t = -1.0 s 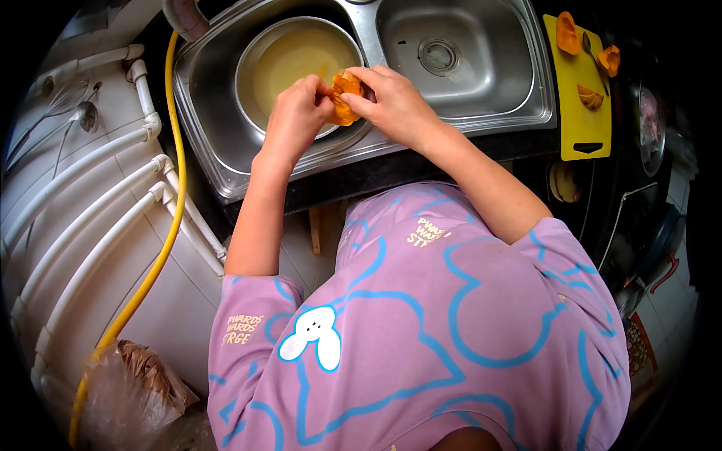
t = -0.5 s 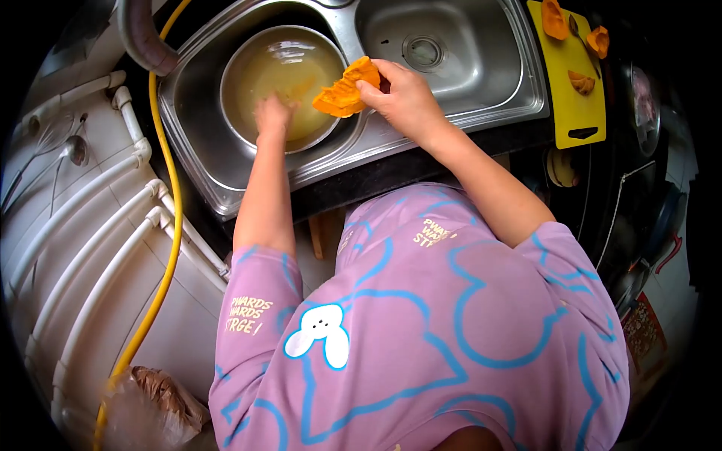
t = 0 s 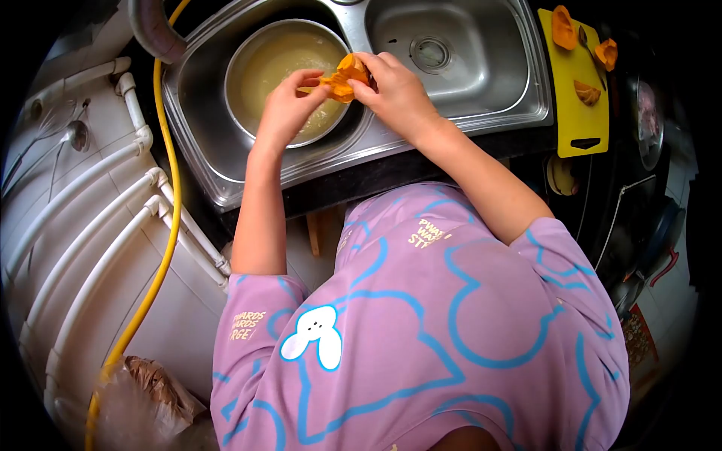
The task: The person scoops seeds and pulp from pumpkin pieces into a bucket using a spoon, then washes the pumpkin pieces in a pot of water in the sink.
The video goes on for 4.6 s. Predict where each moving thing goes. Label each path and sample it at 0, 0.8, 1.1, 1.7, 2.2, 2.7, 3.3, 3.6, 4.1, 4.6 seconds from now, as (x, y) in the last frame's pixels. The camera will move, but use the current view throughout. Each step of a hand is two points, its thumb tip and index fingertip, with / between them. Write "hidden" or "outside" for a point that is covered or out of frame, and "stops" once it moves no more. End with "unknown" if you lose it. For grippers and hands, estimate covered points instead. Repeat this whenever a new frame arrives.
orange pumpkin piece: (345, 78) (335, 87) (335, 87) (343, 83) (328, 85) (301, 83) (268, 90) (263, 86) (254, 77) (242, 123)
left hand: (323, 87)/(319, 76) (322, 97)/(314, 96) (321, 96)/(313, 96) (293, 86)/(289, 81) (287, 61)/(298, 58) (283, 85)/(284, 66) (271, 87)/(261, 92) (293, 84)/(289, 69) (259, 92)/(256, 70) (241, 124)/(241, 113)
right hand: (355, 83)/(357, 60) (337, 94)/(339, 74) (335, 92)/(339, 74) (354, 76)/(358, 64) (341, 78)/(343, 61) (302, 93)/(303, 62) (333, 62)/(326, 62) (352, 80)/(344, 75) (309, 80)/(313, 81) (283, 131)/(276, 111)

